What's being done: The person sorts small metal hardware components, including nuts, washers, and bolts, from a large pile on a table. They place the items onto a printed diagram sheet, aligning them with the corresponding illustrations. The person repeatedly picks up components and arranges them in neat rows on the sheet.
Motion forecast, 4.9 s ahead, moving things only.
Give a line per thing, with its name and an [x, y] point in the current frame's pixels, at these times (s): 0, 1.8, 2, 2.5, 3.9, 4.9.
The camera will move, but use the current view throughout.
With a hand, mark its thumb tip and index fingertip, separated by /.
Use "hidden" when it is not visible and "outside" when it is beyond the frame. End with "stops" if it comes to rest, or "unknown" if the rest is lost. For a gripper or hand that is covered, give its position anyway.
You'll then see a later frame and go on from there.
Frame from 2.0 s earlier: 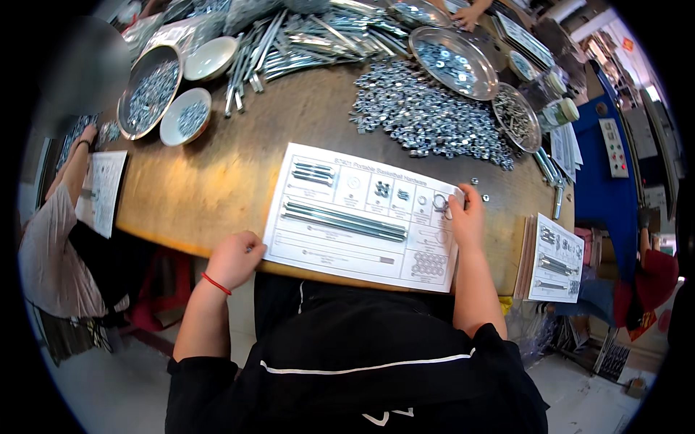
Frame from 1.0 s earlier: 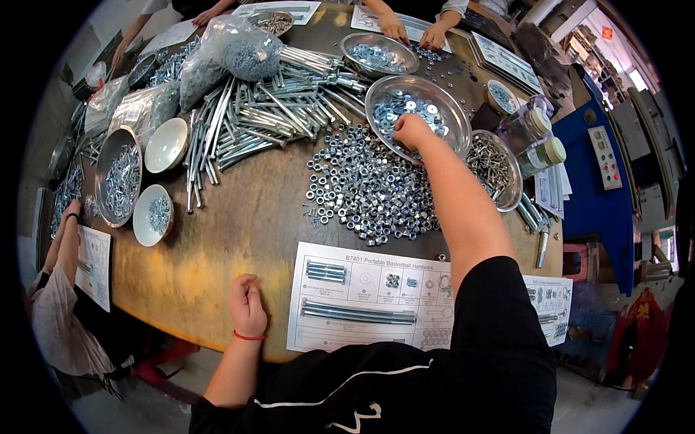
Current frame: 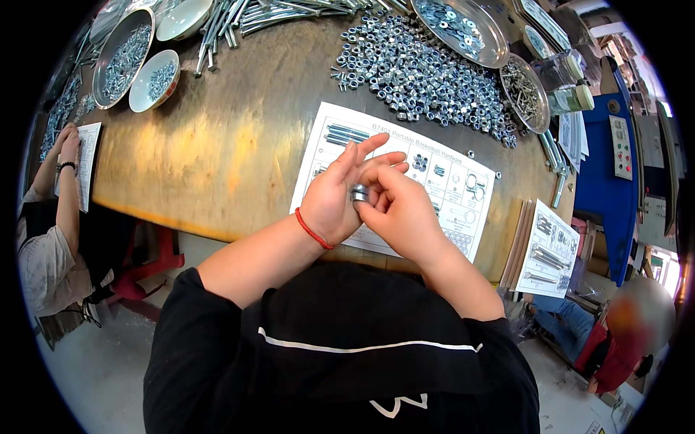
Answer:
small stack of flat washers: [359, 193] [385, 238] [394, 243] [392, 160] stops
small stack of flat washers: [359, 191] [393, 148] stops
long steel bolt: hidden hidden hidden hidden [355, 188] [365, 225]
left hand: [344, 140]/[384, 141] [384, 252]/[392, 236] [378, 259]/[387, 242] [355, 217]/[360, 210] [287, 190]/[291, 184] [267, 202]/[264, 185]
right hand: [362, 205]/[365, 190] [393, 246]/[386, 229] [394, 248]/[391, 227] [386, 164]/[403, 162] [463, 228]/[466, 212] [501, 150]/[502, 148]

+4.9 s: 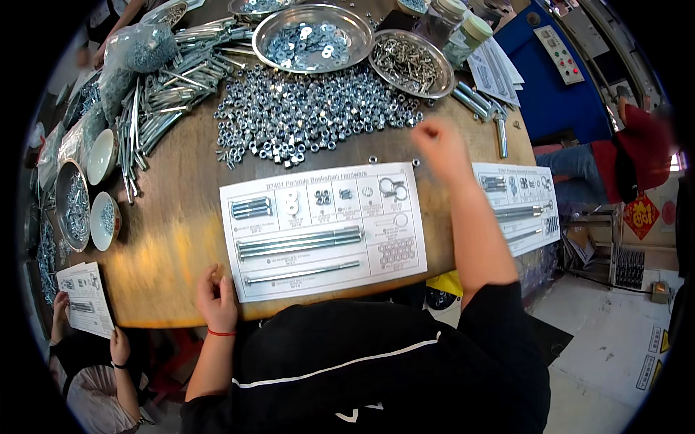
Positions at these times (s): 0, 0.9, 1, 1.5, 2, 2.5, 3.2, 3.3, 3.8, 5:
printed hardware diagram sheet: [324, 230] [324, 230] [324, 230] [324, 230] [324, 230] [324, 230] [324, 230] [324, 230] [329, 229] [336, 237]
metal pin with pull ring: hidden [411, 73] [417, 71] [401, 220] [399, 231] [404, 242] [402, 252] [398, 238] [408, 237] [408, 237]
left hand: [226, 278]/[218, 266] [227, 272]/[223, 265] [227, 272]/[223, 265] [224, 270]/[221, 262] [220, 269]/[218, 261] [222, 269]/[220, 261] [222, 269]/[219, 261] [221, 269]/[219, 261] [238, 251]/[222, 231] [377, 157]/[367, 147]
right hand: [412, 138]/[414, 134] [407, 78]/[412, 79] [413, 72]/[418, 74] [410, 208]/[409, 201] [404, 227]/[404, 214] [415, 237]/[410, 230] [403, 251]/[404, 246] [399, 240]/[401, 234] [413, 224]/[421, 206] [401, 152]/[405, 141]

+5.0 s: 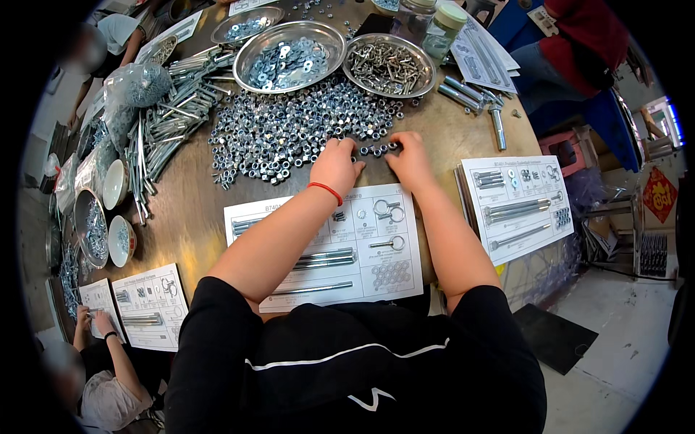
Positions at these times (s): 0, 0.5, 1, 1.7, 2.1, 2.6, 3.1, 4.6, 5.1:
bunch of steel lock nuts: [375, 150] [373, 149] [365, 167] [392, 267] stops
bunch of steel lock nuts: hidden hidden hidden hidden [372, 136] [372, 143] [398, 278] [392, 275] [392, 275]
left hand: [360, 164]/[350, 155] [363, 159]/[357, 147] [357, 179]/[351, 170] [371, 220]/[364, 202] [363, 139]/[352, 138] [368, 153]/[363, 145] [379, 283]/[380, 273] [371, 168]/[367, 153] [371, 167]/[367, 159]
right hand: [386, 155]/[389, 143] [382, 156]/[385, 146] [372, 168]/[371, 158] [407, 225]/[409, 210] [381, 144]/[381, 135] [375, 145]/[375, 135] [408, 280]/[408, 269] [392, 163]/[389, 149] [387, 167]/[386, 155]

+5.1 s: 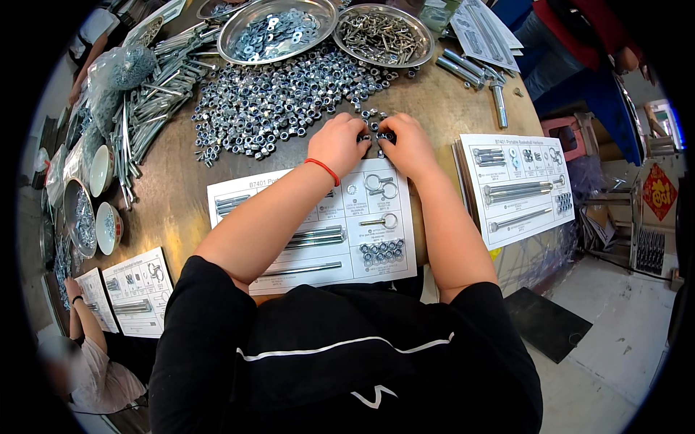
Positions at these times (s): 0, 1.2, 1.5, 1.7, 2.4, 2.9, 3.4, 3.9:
printed hardware diagram sheet: [314, 226] [314, 226] [314, 226] [314, 226] [314, 226] [315, 227] [315, 228] [408, 216]
bunch of steel lock nuts: [376, 136] [381, 273] [389, 272] [388, 265] [384, 266] stops
left hand: [364, 141]/[360, 132] [365, 278]/[369, 268] [373, 278]/[371, 263] [375, 271]/[370, 253] [365, 275]/[358, 253] [236, 252]/[214, 230] [188, 246]/[211, 233] [231, 234]/[285, 209]
right hand: [381, 141]/[380, 129] [394, 273]/[391, 263] [394, 273]/[406, 256] [392, 266]/[405, 248] [399, 270]/[406, 244] [404, 260]/[419, 236] [417, 245]/[429, 221] [519, 233]/[525, 218]

